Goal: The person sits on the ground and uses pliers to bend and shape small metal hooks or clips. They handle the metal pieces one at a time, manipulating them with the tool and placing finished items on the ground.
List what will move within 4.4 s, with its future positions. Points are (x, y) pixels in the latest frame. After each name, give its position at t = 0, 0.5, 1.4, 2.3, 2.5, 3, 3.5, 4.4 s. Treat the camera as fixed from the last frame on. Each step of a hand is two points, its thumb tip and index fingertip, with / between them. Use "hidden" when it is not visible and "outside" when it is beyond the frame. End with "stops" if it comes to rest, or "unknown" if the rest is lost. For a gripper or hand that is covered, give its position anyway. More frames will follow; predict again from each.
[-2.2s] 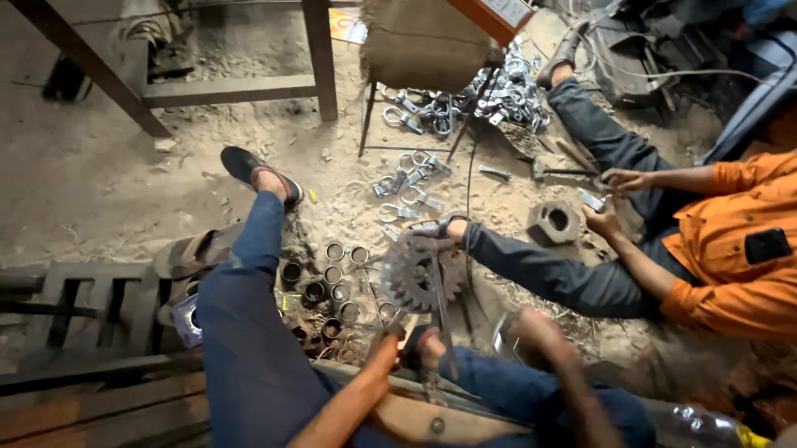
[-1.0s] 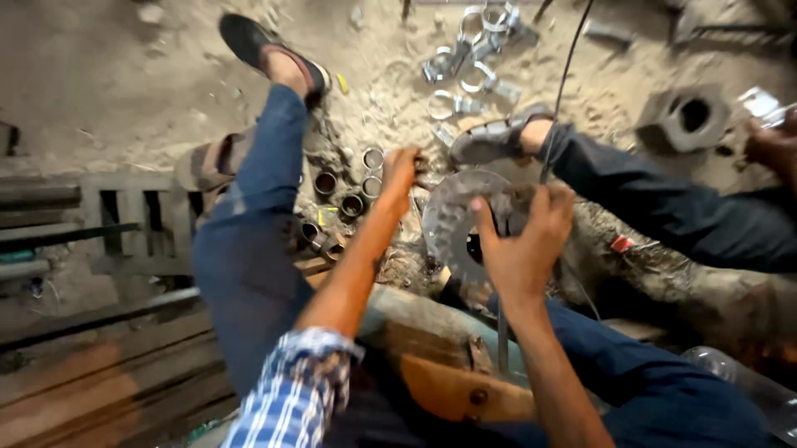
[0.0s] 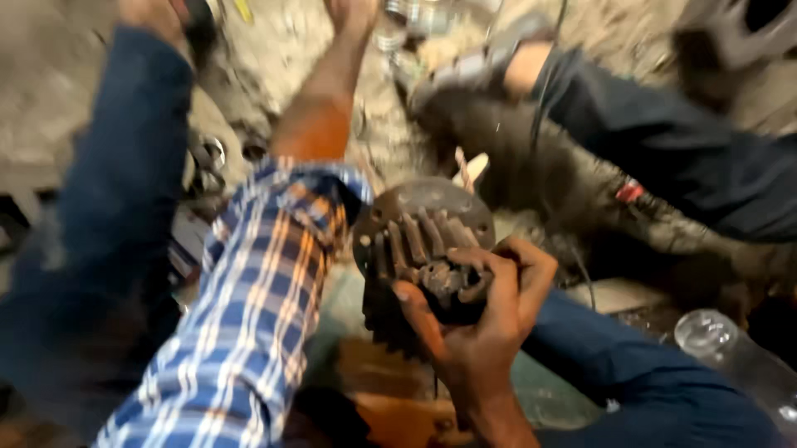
silver metal ring clamp with bolt: (351, 10) outside outside outside outside outside outside outside
left hand: (379, 0)/outside outside outside outside outside outside outside (366, 441)/(383, 388)
right hand: (401, 285)/(463, 257) (626, 207)/(643, 185) outside outside outside outside outside outside

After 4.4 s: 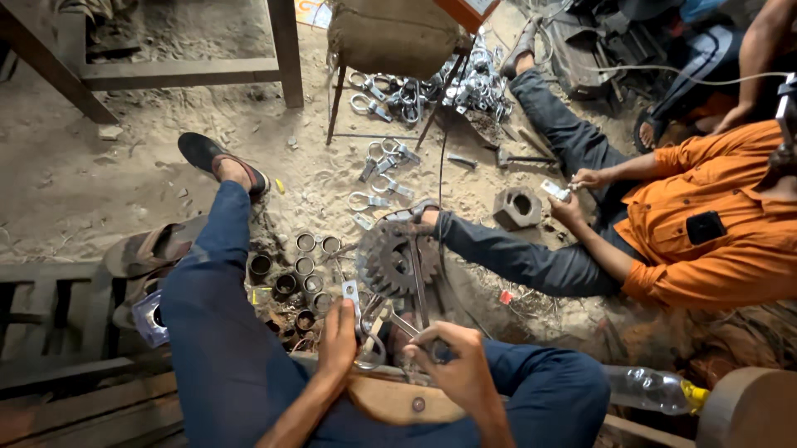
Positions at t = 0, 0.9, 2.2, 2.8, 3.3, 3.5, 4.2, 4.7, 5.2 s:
silver metal ring clamp with bolt: (357, 319) (362, 337) (387, 335) (393, 333) (393, 341) (391, 342) (360, 319) (372, 314) (374, 333)
small steel wrench: (406, 327) (397, 340) (434, 320) (426, 324) (414, 322) (413, 323) (371, 344) (393, 338) (416, 331)
left hand: (345, 304)/(350, 298) (358, 304)/(367, 327) (388, 324)/(387, 333) (388, 326)/(383, 340) (394, 333)/(395, 336) (392, 332)/(392, 339) (354, 302)/(360, 326) (371, 305)/(371, 318) (369, 320)/(386, 337)
right hand: (410, 347)/(422, 343) (439, 323)/(417, 332) (418, 315)/(420, 327) (411, 326)/(417, 331) (405, 323)/(409, 325) (401, 325)/(407, 320) (367, 393)/(364, 383) (393, 360)/(397, 347) (436, 298)/(428, 315)

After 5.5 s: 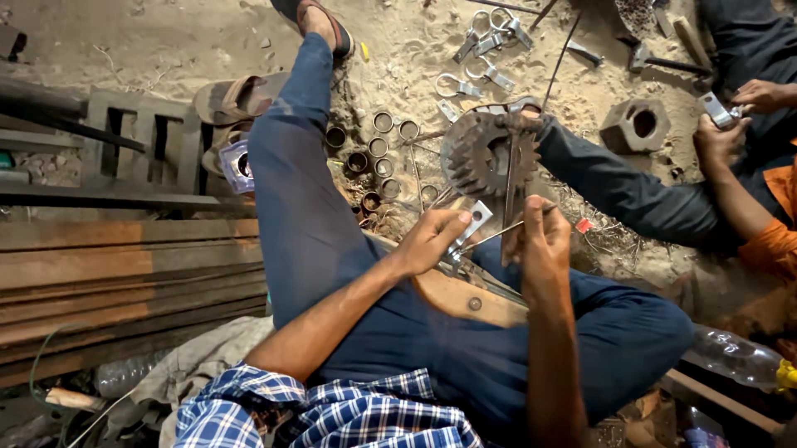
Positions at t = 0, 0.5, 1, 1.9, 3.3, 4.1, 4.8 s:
silver metal ring clamp with bolt: (467, 231) (461, 229) (438, 242) (464, 233) (452, 228) (471, 222) (421, 204)
small steel wrench: (504, 231) (504, 221) hidden hidden (450, 264) hidden hidden
left hand: (466, 216)/(475, 238) (461, 220)/(460, 233) (450, 211)/(444, 226) (461, 216)/(457, 234) (458, 207)/(466, 224) (464, 213)/(463, 219) (417, 181)/(416, 184)
right hand: (537, 199)/(523, 213) (494, 210)/(493, 224) (429, 288)/(441, 280) (483, 250)/(482, 238) (447, 291)/(449, 280) (466, 273)/(472, 274) (444, 296)/(445, 285)

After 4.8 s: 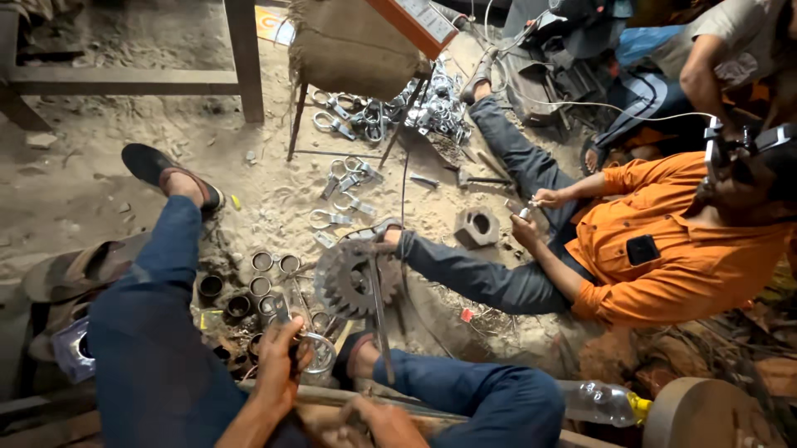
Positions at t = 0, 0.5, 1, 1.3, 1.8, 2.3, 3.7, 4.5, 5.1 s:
silver metal ring clamp with bolt: (305, 342) (304, 340) (307, 342) (299, 341) (305, 334) (330, 347) (327, 339) (338, 346) (339, 344)
small steel wrench: hidden (360, 404) (329, 432) (329, 430) (330, 427) stops
left hand: (297, 321)/(296, 324) (301, 324)/(295, 325) (304, 328)/(300, 325) (271, 315)/(290, 336) (298, 318)/(311, 338) (324, 340)/(327, 337) (321, 336)/(320, 331) (336, 337)/(339, 347) (337, 336)/(341, 341)
right hand: (347, 431)/(346, 419) (347, 443)/(339, 432) (337, 429)/(326, 417) (334, 439)/(332, 423) (340, 420)/(331, 399) (344, 373)/(344, 365) (340, 376)/(344, 357) (351, 374)/(354, 362) (349, 374)/(354, 363)

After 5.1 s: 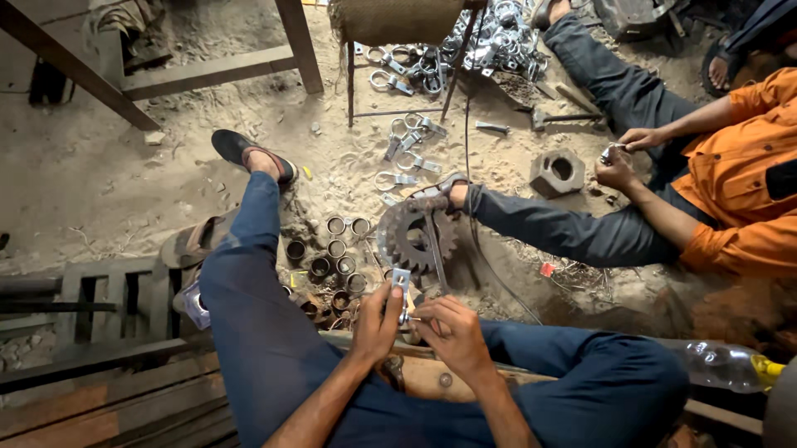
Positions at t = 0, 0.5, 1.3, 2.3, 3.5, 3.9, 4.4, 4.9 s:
silver metal ring clamp with bolt: (401, 296) (399, 294) (395, 289) (391, 289) (390, 289) (389, 287) (388, 288) (381, 280)
left hand: (398, 288)/(405, 293) (396, 288)/(404, 286) (390, 282)/(396, 287) (388, 284)/(395, 287) (385, 282)/(389, 294) (385, 280)/(391, 291) (384, 282)/(391, 293) (382, 280)/(391, 277)
right hand: (412, 325)/(415, 314) (410, 325)/(415, 317) (403, 322)/(408, 308) (400, 324)/(405, 306) (402, 324)/(404, 309) (403, 318)/(404, 308) (404, 316)/(403, 305) (414, 314)/(413, 288)

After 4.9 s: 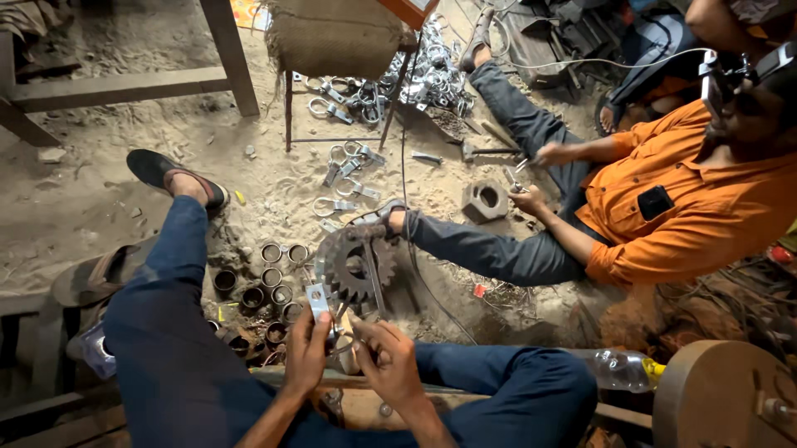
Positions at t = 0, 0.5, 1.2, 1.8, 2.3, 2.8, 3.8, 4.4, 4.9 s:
silver metal ring clamp with bolt: (324, 314) (323, 319) (308, 319) (326, 322) (331, 327) (338, 323) (354, 334) (346, 334) (340, 325)
left hand: (325, 314)/(334, 310) (326, 325)/(325, 308) (319, 318)/(318, 310) (332, 330)/(334, 321) (337, 335)/(338, 319) (334, 319)/(338, 305) (345, 333)/(346, 317) (340, 325)/(348, 329) (331, 318)/(338, 312)
right hand: (359, 346)/(357, 319) (356, 367)/(348, 327) (340, 372)/(331, 352) (350, 355)/(350, 338) (348, 356)/(347, 340) (353, 354)/(353, 340) (362, 347)/(363, 342) (359, 364)/(363, 352) (352, 359)/(358, 346)

